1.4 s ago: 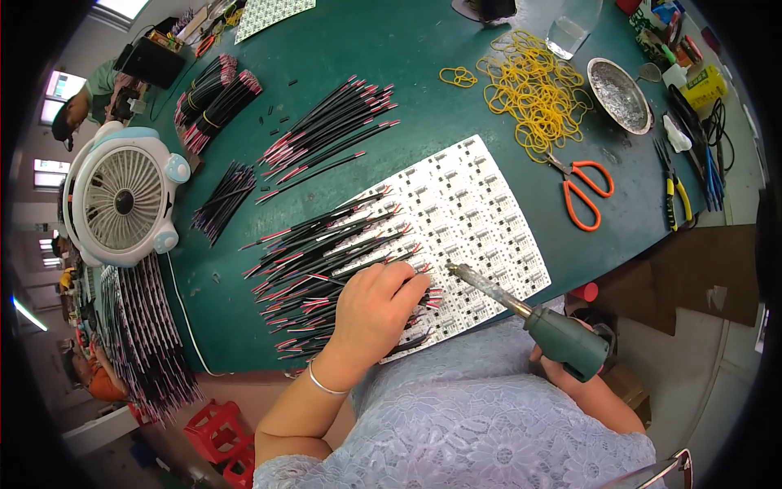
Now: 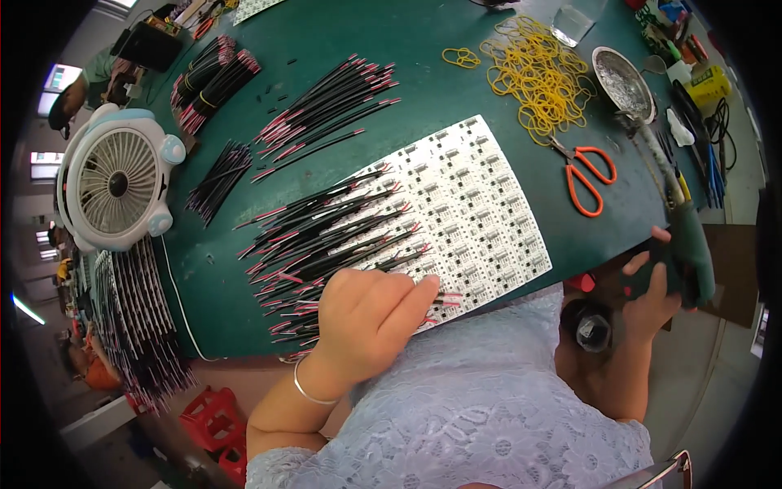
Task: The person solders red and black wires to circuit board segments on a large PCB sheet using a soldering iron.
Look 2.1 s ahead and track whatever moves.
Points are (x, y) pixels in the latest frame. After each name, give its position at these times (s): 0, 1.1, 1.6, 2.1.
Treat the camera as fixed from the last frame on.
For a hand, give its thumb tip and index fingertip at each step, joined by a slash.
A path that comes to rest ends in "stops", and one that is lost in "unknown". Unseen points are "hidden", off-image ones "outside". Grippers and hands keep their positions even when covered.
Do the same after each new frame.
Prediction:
green-handled soldering iron: (682, 214) (544, 313) (536, 318) (527, 318)
right hand: (663, 262)/(667, 232) (543, 350)/(538, 341) (538, 355)/(532, 342) (537, 348)/(530, 335)

